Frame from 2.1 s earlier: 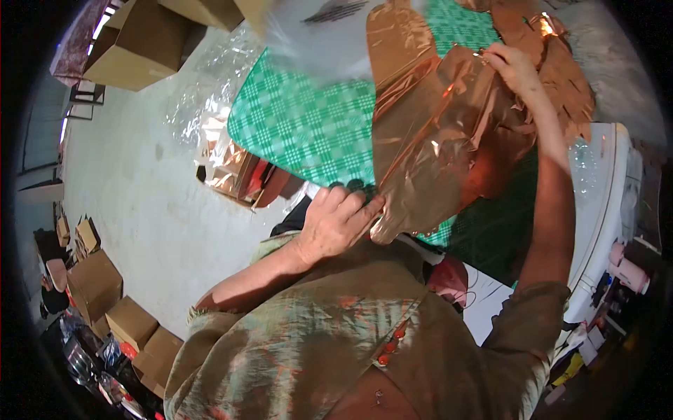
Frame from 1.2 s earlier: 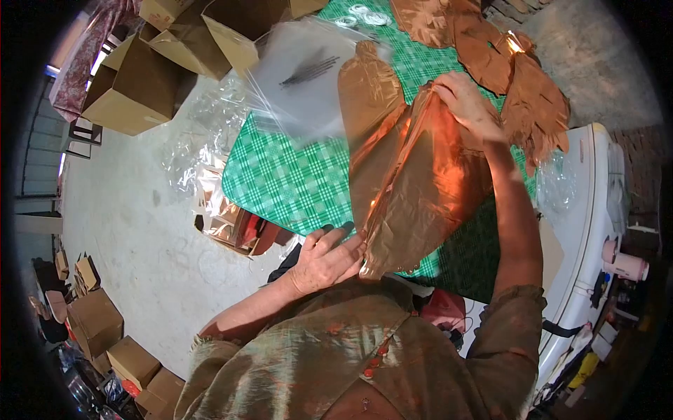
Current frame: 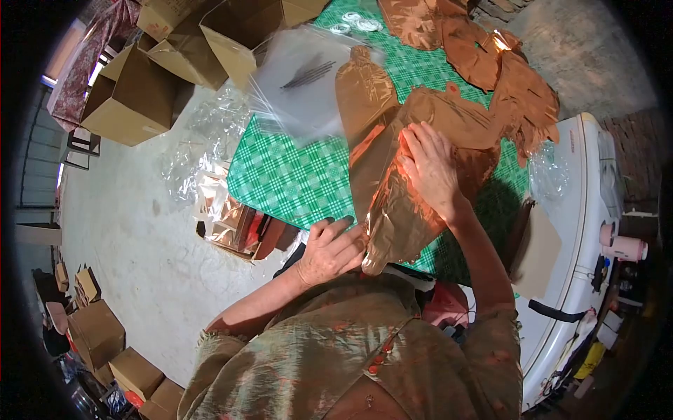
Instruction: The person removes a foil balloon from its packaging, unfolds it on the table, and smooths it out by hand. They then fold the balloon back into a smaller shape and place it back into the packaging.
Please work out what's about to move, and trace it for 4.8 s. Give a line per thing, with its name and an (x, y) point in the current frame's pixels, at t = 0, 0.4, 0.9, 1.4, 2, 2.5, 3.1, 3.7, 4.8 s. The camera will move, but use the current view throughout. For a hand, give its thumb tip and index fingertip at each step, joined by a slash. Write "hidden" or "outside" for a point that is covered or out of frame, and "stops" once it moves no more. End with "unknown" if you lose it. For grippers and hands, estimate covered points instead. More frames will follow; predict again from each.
left hand: (359, 249)/(363, 239) (359, 250)/(367, 237) (371, 195)/(381, 172) (374, 186)/(384, 164) (374, 186)/(386, 166) (376, 187)/(390, 169) (376, 187)/(391, 169) (360, 169)/(352, 139) (423, 143)/(413, 109)
right hand: (405, 158)/(409, 130) (403, 160)/(407, 132) (401, 160)/(406, 132) (400, 158)/(404, 130) (398, 158)/(399, 130) (397, 157)/(398, 130) (418, 149)/(426, 119) stops

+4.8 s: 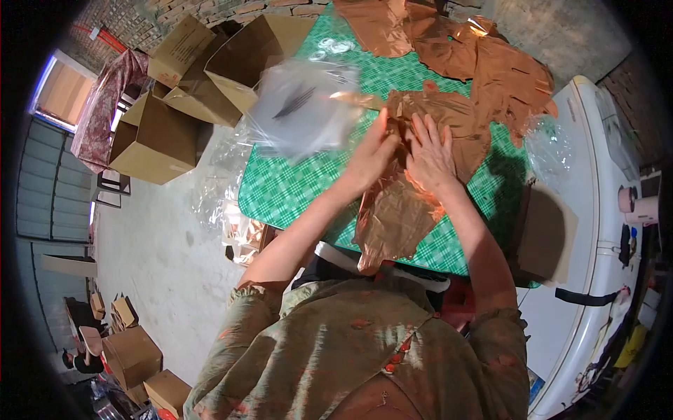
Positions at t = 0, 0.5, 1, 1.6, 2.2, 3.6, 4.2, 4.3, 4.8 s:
copper foil balloon: (404, 174) (405, 171) (405, 170) (414, 170) (417, 170) (416, 178) (423, 173) stops
left hand: (397, 142)/(386, 113) (400, 135)/(396, 105) (405, 146)/(399, 115) (407, 149)/(402, 118) (411, 154)/(404, 119) (411, 176)/(411, 133) (423, 155)/(418, 115) (424, 156)/(417, 117) (424, 157)/(417, 122)
right hand: (402, 154)/(404, 125) (404, 153)/(407, 125) (404, 151)/(404, 124) (434, 147)/(432, 122) (417, 132)/(422, 107) (414, 134)/(410, 110) (415, 132)/(413, 105) (423, 126)/(424, 101) (482, 118)/(491, 104)

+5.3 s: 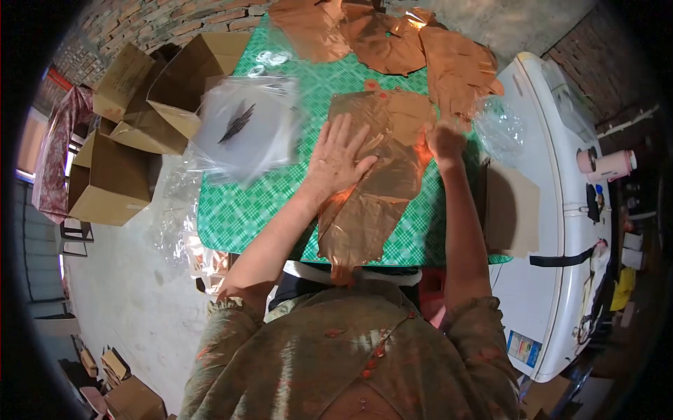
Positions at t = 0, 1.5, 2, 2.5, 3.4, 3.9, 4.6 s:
copper foil balloon: (376, 170) (361, 180) stops
left hand: (374, 158)/(364, 125) (372, 159)/(358, 131) (363, 161)/(359, 126) (355, 159)/(357, 126) (359, 152)/(358, 123) (359, 152)/(351, 123) (357, 150)/(355, 112)
right hand: (427, 122)/(438, 127) (403, 153)/(404, 130) (385, 170)/(387, 143) (378, 172)/(382, 142) (372, 176)/(372, 146) (373, 177)/(368, 150) (371, 177)/(367, 154)

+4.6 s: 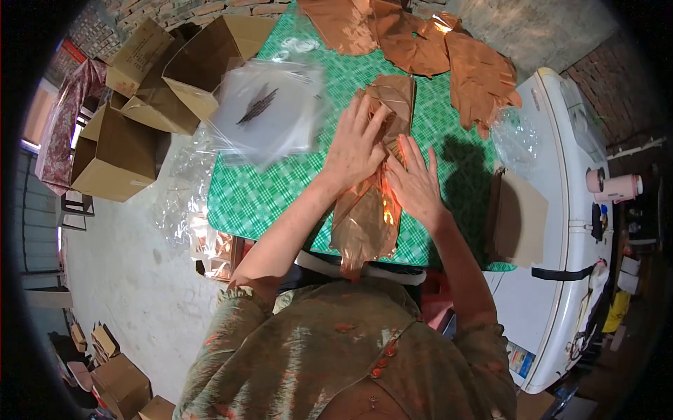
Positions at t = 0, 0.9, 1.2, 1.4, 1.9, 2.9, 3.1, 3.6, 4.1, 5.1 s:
left hand: (380, 145)/(382, 107) (382, 151)/(386, 131) (382, 151)/(387, 131) (382, 151)/(386, 132) (381, 151)/(386, 132) (382, 151)/(385, 130) (385, 146)/(388, 123) (404, 105)/(412, 88) (396, 109)/(404, 91) (397, 109)/(404, 89)
right hand: (390, 173)/(388, 150) (400, 152)/(414, 122) (399, 131)/(410, 107) (399, 128)/(410, 106) (402, 117)/(409, 99) (399, 123)/(403, 109) (400, 123)/(404, 107) (402, 125)/(406, 108) (410, 109)/(411, 95) (416, 127)/(410, 114)

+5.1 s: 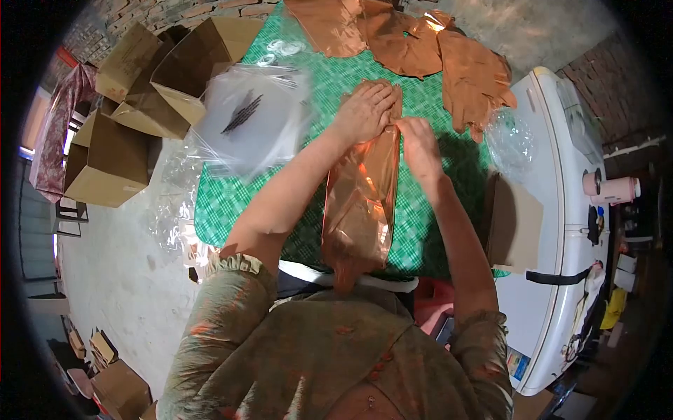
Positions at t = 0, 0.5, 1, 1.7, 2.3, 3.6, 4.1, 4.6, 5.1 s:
left hand: (387, 113)/(394, 92) (387, 113)/(394, 92) (388, 112)/(395, 91) (392, 113)/(394, 90) (396, 113)/(399, 92) (390, 193)/(406, 175) stops
right hand: (406, 132)/(400, 119) (397, 172)/(394, 161) (415, 162)/(412, 140) (376, 231)/(378, 196) (385, 237)/(402, 197) (382, 254)/(395, 216) (411, 170)/(412, 167) (403, 126)/(407, 125) (404, 106)/(406, 107)

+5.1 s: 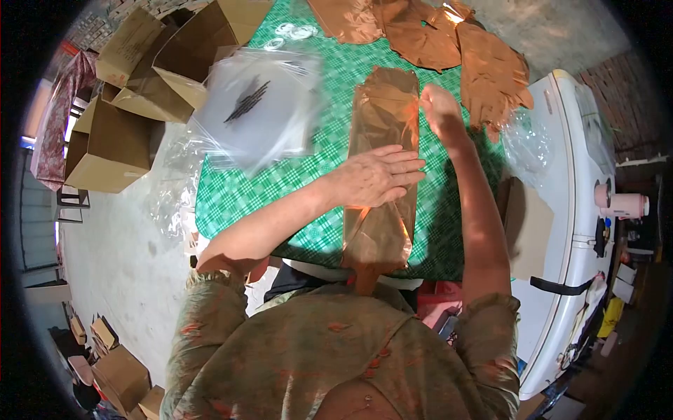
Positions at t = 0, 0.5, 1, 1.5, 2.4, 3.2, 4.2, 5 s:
copper foil balloon: (383, 172) (383, 172) (382, 172) (382, 176) (382, 182) (386, 196) (385, 222) (413, 174)
left hand: (403, 194)/(422, 174) (400, 196)/(414, 180) (402, 194)/(423, 174) (403, 192)/(424, 174) (404, 195)/(426, 172) (413, 199)/(432, 175) (410, 197)/(424, 182) (376, 127)/(407, 148)
right hand: (421, 100)/(423, 101) (379, 144)/(365, 131) (382, 91)/(372, 80) (429, 189)/(426, 178) (414, 237)/(413, 211) (407, 231)/(399, 213) (402, 235)/(392, 220) (423, 184)/(414, 170)

